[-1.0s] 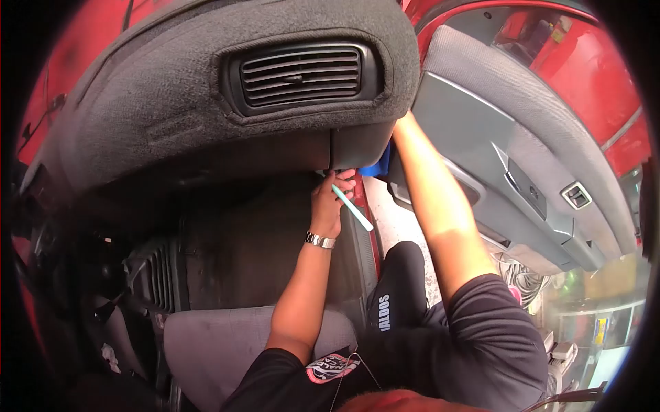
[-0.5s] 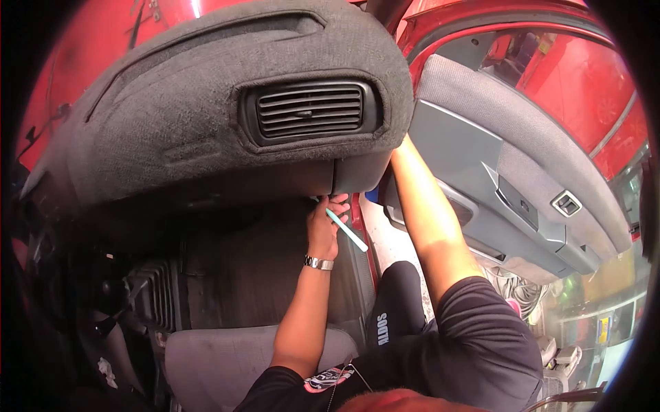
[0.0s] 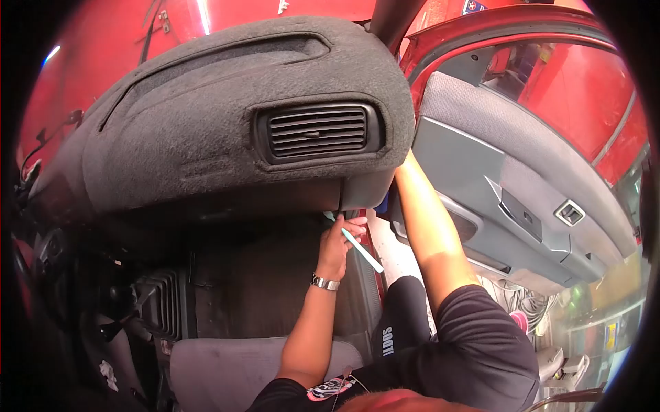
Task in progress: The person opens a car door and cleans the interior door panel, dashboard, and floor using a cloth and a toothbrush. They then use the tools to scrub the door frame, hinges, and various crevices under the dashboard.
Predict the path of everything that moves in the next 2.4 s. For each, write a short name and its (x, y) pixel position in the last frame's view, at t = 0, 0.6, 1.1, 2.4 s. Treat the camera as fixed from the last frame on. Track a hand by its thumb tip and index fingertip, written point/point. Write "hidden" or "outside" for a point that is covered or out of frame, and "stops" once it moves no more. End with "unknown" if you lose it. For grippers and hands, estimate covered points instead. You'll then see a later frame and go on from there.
light teal toothbrush: (356, 244) (371, 249) (364, 256) (394, 112)
blue cloth: (383, 204) (380, 198) (379, 152) (390, 146)
left hand: (340, 216)/(359, 230) (360, 224)/(378, 239) (363, 249)/(370, 248) (401, 123)/(388, 105)
right hand: (375, 98)/(382, 97) (370, 108)/(374, 96) (369, 127)/(383, 98) (406, 152)/(413, 125)

